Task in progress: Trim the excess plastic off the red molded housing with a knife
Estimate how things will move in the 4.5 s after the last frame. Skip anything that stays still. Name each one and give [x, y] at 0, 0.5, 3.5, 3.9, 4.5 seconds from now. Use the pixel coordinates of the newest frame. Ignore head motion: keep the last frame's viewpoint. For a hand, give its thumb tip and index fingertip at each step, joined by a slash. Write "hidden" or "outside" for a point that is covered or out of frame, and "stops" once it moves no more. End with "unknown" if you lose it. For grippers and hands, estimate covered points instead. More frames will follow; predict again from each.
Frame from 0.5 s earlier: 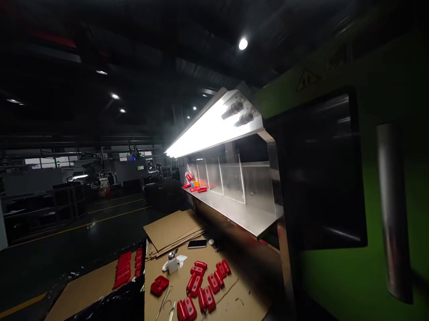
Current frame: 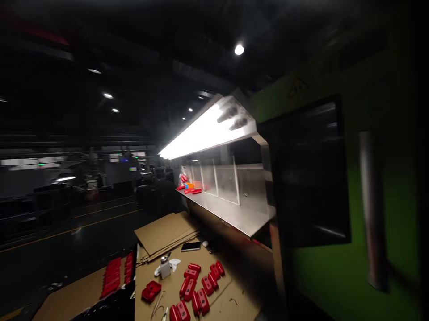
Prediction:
red molded plastic housing: hidden outside [180, 286] stops

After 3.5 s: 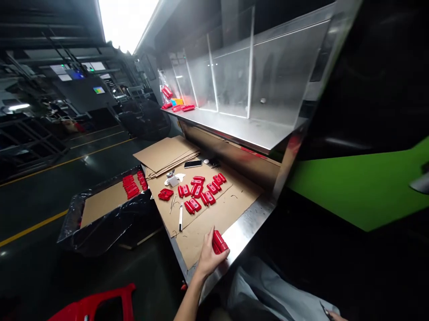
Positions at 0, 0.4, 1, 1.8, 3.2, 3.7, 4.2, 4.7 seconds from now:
red molded plastic housing: [219, 243] outside outside outside outside outside outside outside
left hand: [228, 250]/[217, 227] outside/[305, 301] unknown

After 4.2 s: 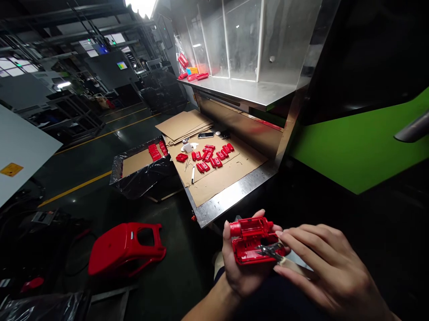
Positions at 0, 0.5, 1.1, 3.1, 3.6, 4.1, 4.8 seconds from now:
red molded plastic housing: [255, 242] [254, 244] [254, 245] [205, 225] [214, 223] [221, 224] [237, 239]
small metal cutting pliers with cream handles: [276, 253] [263, 256] [260, 258] hidden hidden [287, 227] [246, 249]
left hand: [228, 218]/[263, 210] [232, 223]/[266, 216] [233, 224]/[268, 217] [180, 223]/[203, 202] [184, 219]/[211, 197] [194, 216]/[219, 199] [215, 218]/[244, 208]
right hand: [283, 258]/[282, 234] [270, 260]/[267, 237] [268, 262]/[263, 239] unknown

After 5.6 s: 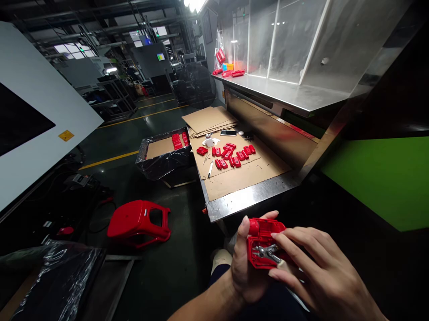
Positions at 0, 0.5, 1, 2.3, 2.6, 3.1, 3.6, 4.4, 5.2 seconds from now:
red molded plastic housing: [264, 242] [266, 241] [265, 241] [251, 241] [255, 245] [258, 249] [273, 252] stops
small metal cutting pliers with cream handles: [271, 255] [273, 253] [273, 253] [281, 278] [284, 283] [286, 287] [293, 267] [284, 263] [284, 262]
left hand: [244, 216]/[274, 214] [245, 216]/[276, 214] [246, 216]/[276, 215] [233, 272]/[231, 205] [246, 282]/[235, 207] [244, 278]/[242, 211] [239, 224]/[273, 213] [245, 220]/[282, 213] [247, 221]/[284, 215]
right hand: [276, 265]/[275, 235] [276, 265]/[278, 235] [274, 265]/[277, 236] [284, 292]/[283, 255] [287, 297]/[285, 260] [286, 305]/[286, 268] [298, 284]/[298, 244] [289, 279]/[291, 241] [288, 278]/[289, 242]

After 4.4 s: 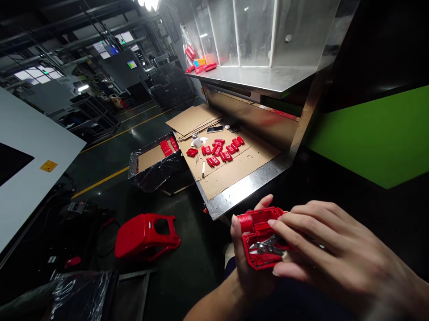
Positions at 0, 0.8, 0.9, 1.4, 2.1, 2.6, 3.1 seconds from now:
red molded plastic housing: [261, 237] [262, 237] [262, 237] [264, 239] [262, 240] [238, 246] [248, 251]
small metal cutting pliers with cream handles: [271, 248] [272, 247] [272, 247] [273, 249] [269, 256] [340, 293] [307, 315]
left hand: [231, 214]/[267, 198] [234, 215]/[270, 201] [234, 215]/[270, 201] [235, 215]/[271, 201] [227, 219]/[270, 201] [221, 294]/[198, 186] [247, 237]/[202, 189]
right hand: [279, 262]/[274, 225] [278, 260]/[273, 226] [279, 261]/[275, 226] [278, 264]/[274, 225] [278, 270]/[273, 240] [290, 274]/[305, 274] [271, 293]/[277, 301]

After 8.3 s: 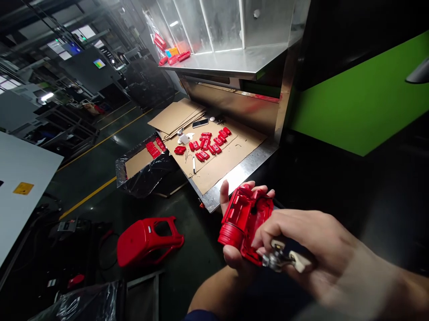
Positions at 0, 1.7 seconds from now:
red molded plastic housing: [245, 223] [254, 227]
small metal cutting pliers with cream handles: [283, 259] [296, 303]
left hand: [223, 253]/[227, 184] [235, 248]/[241, 193]
right hand: [290, 258]/[268, 256] [278, 274]/[280, 282]

